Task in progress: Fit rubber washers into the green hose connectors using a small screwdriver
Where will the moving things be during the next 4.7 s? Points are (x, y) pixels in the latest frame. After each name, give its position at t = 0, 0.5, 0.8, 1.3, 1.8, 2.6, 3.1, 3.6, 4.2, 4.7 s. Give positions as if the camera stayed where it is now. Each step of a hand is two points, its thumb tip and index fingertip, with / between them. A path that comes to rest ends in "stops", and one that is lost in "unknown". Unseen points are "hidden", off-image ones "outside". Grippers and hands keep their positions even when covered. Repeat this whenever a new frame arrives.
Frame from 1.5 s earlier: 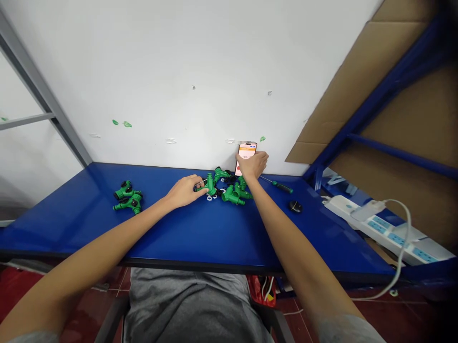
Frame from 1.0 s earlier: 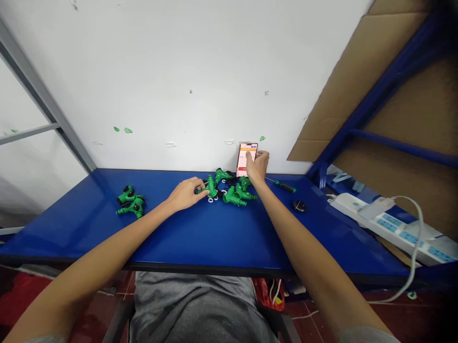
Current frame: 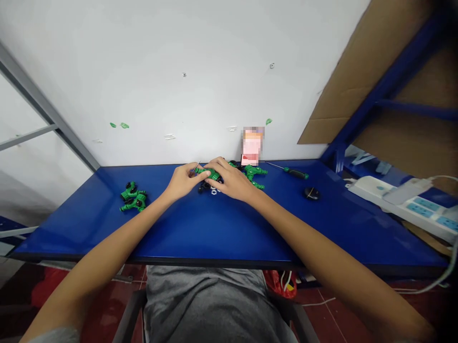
green Y-shaped hose connector: (213, 174) (213, 168) (215, 167) (226, 166) (225, 164) (224, 165) (220, 166) (223, 165) (231, 163) (231, 161)
small thin screwdriver: (198, 168) (201, 169) (196, 167) (206, 170) (204, 172) (205, 174) (203, 173) (203, 173) stops
left hand: (210, 172)/(202, 176) (205, 172)/(206, 170) (196, 168)/(203, 170) (200, 174)/(207, 171) (200, 174)/(201, 177) (205, 174)/(202, 177) (205, 173)/(203, 179) (196, 181)/(199, 175) (202, 169)/(197, 172) (198, 160)/(195, 180)
right hand: (207, 180)/(203, 172) (210, 168)/(209, 171) (213, 166)/(212, 167) (216, 167)/(220, 164) (215, 168)/(219, 165) (217, 168)/(220, 164) (218, 170)/(216, 165) (218, 169)/(219, 164) (224, 166)/(226, 161) (224, 166)/(225, 160)

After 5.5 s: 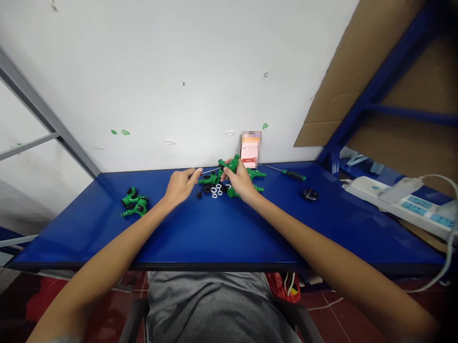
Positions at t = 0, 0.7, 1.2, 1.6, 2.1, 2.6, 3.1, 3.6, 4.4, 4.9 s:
green Y-shaped hose connector: (232, 165) (231, 165) (225, 170) (223, 171) (221, 172) (220, 174) (219, 175) stops
left hand: (200, 169)/(196, 182) (206, 176)/(203, 181) (206, 178)/(203, 181) (206, 179)/(206, 178) (206, 180)/(206, 179) (206, 181)/(205, 181) (206, 181)/(205, 180) (206, 182)/(205, 182) (205, 178)/(202, 186) (210, 176)/(203, 183)
right hand: (223, 167)/(227, 164) (220, 168)/(225, 167) (216, 173)/(220, 172) (215, 176)/(218, 173) (213, 176)/(217, 174) (212, 179)/(215, 176) (212, 180)/(214, 178) stops

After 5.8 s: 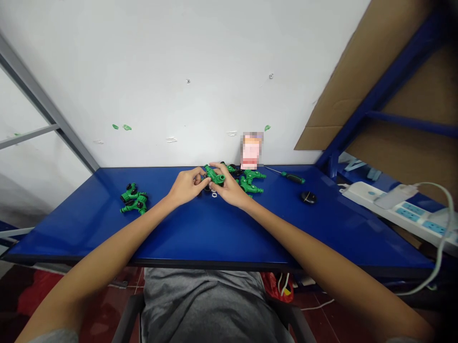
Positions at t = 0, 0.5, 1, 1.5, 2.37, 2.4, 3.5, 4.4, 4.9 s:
green Y-shaped hose connector: (215, 175) (227, 171) (224, 171) (221, 172) stops
left hand: (209, 179)/(205, 179) (203, 173)/(209, 177) (203, 178)/(204, 188) (209, 181)/(202, 192) (207, 181)/(202, 192) (207, 181)/(201, 192) (209, 179)/(205, 184) stops
right hand: (207, 183)/(209, 165) (218, 172)/(215, 158) (216, 177)/(214, 163) (214, 179)/(212, 164) stops

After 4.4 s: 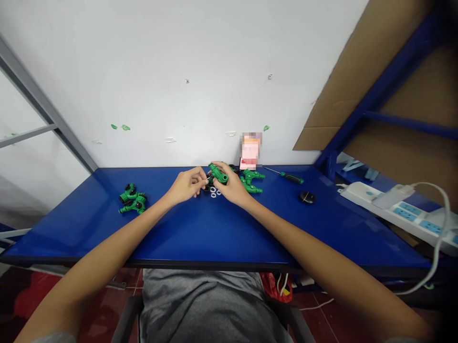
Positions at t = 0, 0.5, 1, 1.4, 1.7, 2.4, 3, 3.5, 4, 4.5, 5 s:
left hand: (209, 182)/(205, 181) (209, 182)/(204, 182) (207, 183)/(206, 182) (207, 180)/(205, 186) (202, 183)/(203, 186) (207, 184)/(204, 186) (212, 179)/(209, 181) (210, 181)/(209, 179) (212, 186)/(210, 183) (204, 188)/(200, 187) (193, 172)/(198, 182)

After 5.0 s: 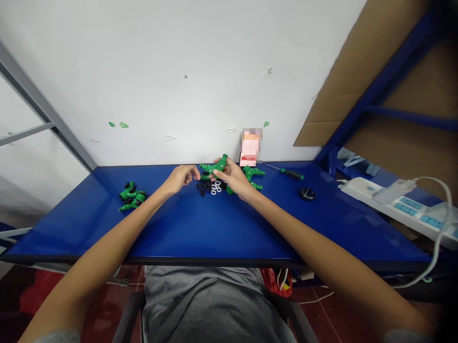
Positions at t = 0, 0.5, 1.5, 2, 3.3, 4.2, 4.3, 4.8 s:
green Y-shaped hose connector: (217, 167) (228, 166) (231, 166) (222, 169) (218, 171) (213, 177) (212, 181) (215, 168)
small thin screwdriver: (198, 173) (205, 172) (205, 171) (193, 166) (188, 164) (192, 162) (193, 164) (184, 160)
left hand: (193, 170)/(198, 179) (198, 173)/(203, 181) (200, 166)/(202, 167) (208, 174)/(208, 169) (205, 167)/(201, 175) (207, 169)/(207, 163) (208, 171)/(207, 168) (204, 169)/(200, 165)
right hand: (211, 171)/(215, 163) (221, 160)/(223, 164) (224, 156)/(230, 161) (214, 162)/(221, 165) (211, 169)/(216, 166) (206, 180)/(211, 178) (204, 183)/(209, 182) (208, 174)/(213, 168)

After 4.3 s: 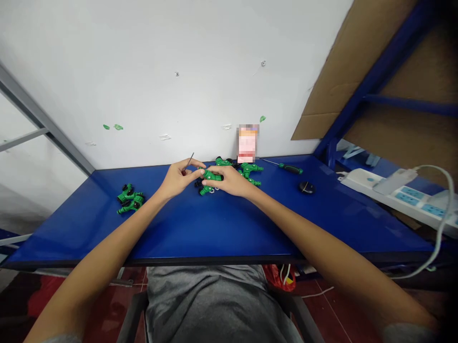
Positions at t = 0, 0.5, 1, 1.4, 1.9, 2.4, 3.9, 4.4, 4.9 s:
green Y-shaped hose connector: (210, 179) (211, 167) (211, 167) (211, 167) (211, 167) (218, 171) (215, 170) (216, 167) (220, 167)
small thin screwdriver: (189, 163) (180, 159) (180, 159) (182, 159) (181, 160) (182, 172) hidden (182, 171) (185, 164)
left hand: (205, 170)/(204, 166) (200, 168)/(197, 164) (202, 167)/(197, 165) (203, 166)/(198, 168) (201, 168)/(197, 164) (205, 173)/(202, 168) (207, 176)/(205, 172) (206, 172)/(200, 169) (209, 180)/(199, 174)
right hand: (201, 182)/(206, 181) (205, 173)/(209, 166) (206, 171)/(210, 165) (209, 171)/(208, 165) (205, 172)/(210, 166) (211, 161)/(216, 170) (208, 160)/(215, 172) (209, 155)/(217, 167) (212, 162)/(217, 164)

